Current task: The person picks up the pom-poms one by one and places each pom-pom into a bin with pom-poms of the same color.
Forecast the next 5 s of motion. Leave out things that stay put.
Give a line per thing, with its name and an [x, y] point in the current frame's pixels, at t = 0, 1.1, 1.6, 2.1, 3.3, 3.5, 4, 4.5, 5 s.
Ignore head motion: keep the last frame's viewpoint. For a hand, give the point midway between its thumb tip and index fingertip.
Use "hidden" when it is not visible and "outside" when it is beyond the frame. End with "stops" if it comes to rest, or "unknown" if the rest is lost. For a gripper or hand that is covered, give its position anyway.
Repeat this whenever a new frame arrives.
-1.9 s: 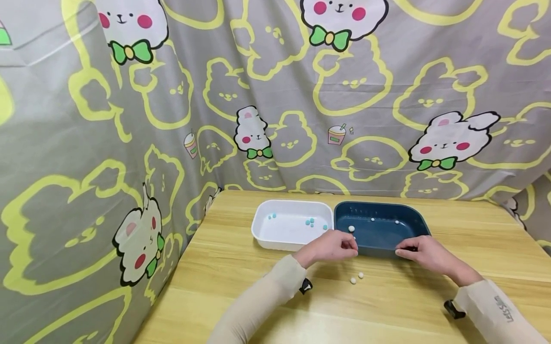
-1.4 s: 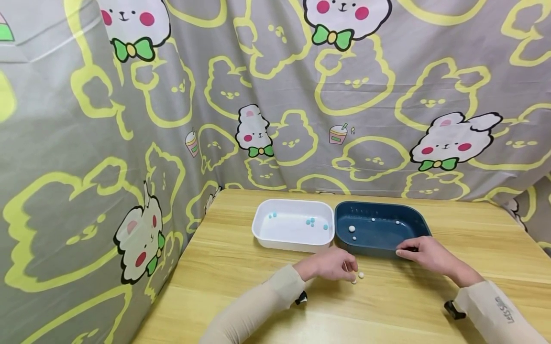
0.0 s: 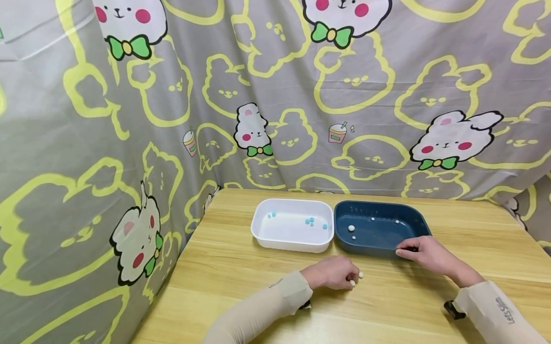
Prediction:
white pom-pom: [353, 283] [356, 280] [357, 275] [358, 267] [359, 238] [360, 234] [365, 228] stops
left hand: [354, 289] [358, 287] [360, 281] [361, 274] [364, 244] [365, 240] [369, 232] stops

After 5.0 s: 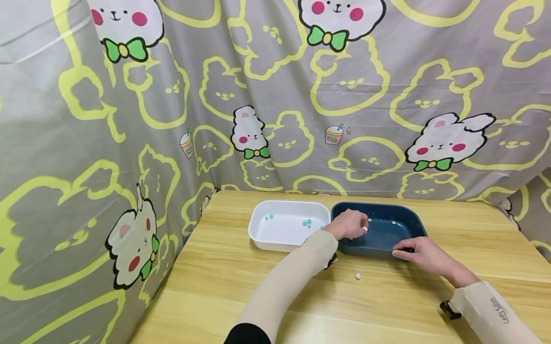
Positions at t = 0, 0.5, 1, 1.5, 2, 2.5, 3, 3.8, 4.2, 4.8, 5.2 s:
white pom-pom: [365, 228] [396, 223] stops
left hand: [369, 232] [368, 227] [359, 235] [354, 260] [353, 276] [354, 280] [359, 282] [358, 283] [355, 279] [359, 268] [362, 263]

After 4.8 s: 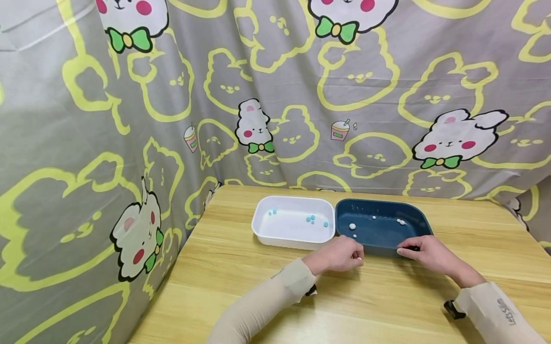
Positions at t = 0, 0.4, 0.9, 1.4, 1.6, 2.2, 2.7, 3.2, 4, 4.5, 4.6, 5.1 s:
left hand: [364, 266] [367, 261] [368, 257] [368, 256] [369, 256] [369, 255] [370, 254] [371, 254] [371, 255] [372, 248] [371, 245] unknown

